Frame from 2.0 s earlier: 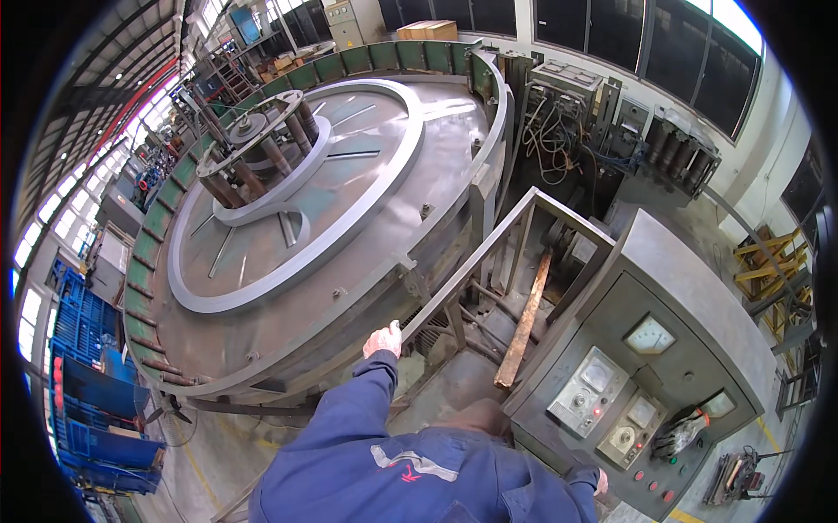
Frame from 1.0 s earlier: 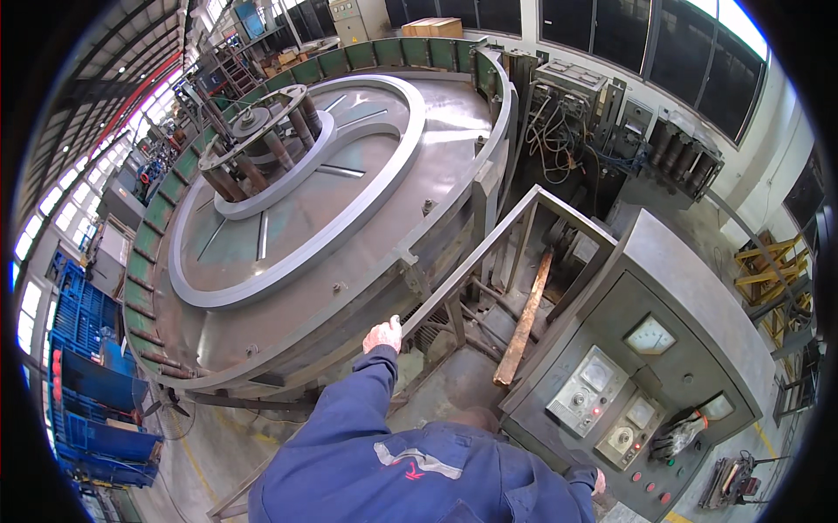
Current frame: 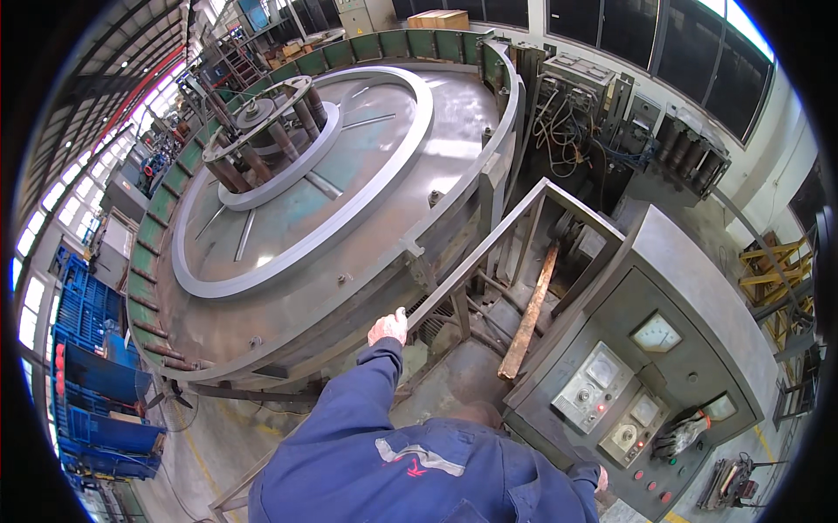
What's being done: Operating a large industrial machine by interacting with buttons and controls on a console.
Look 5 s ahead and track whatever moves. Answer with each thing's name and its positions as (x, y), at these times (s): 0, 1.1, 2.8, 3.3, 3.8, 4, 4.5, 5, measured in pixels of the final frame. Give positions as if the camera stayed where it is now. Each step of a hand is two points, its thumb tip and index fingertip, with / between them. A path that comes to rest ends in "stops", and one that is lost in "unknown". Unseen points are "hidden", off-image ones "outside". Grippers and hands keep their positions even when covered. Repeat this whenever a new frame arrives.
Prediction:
right hand: (600, 473)/(602, 481) (601, 471)/(603, 478) (582, 475)/(581, 478) (595, 481)/(589, 476) stops

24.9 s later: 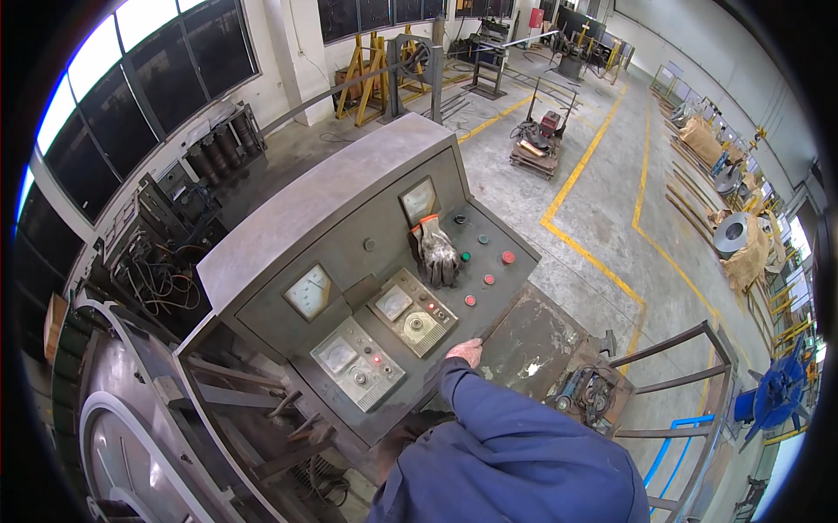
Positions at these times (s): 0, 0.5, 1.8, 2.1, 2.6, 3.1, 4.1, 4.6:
left hand: outside outside outside outside outside (251, 512)/(255, 517) (342, 399)/(333, 395) (361, 398)/(342, 385)
right hand: (471, 343)/(479, 341) (472, 341)/(476, 342) (472, 340)/(475, 342) (473, 342)/(477, 342) (473, 342)/(477, 342) (477, 341)/(473, 345) (442, 316)/(452, 313) (407, 338)/(417, 319)

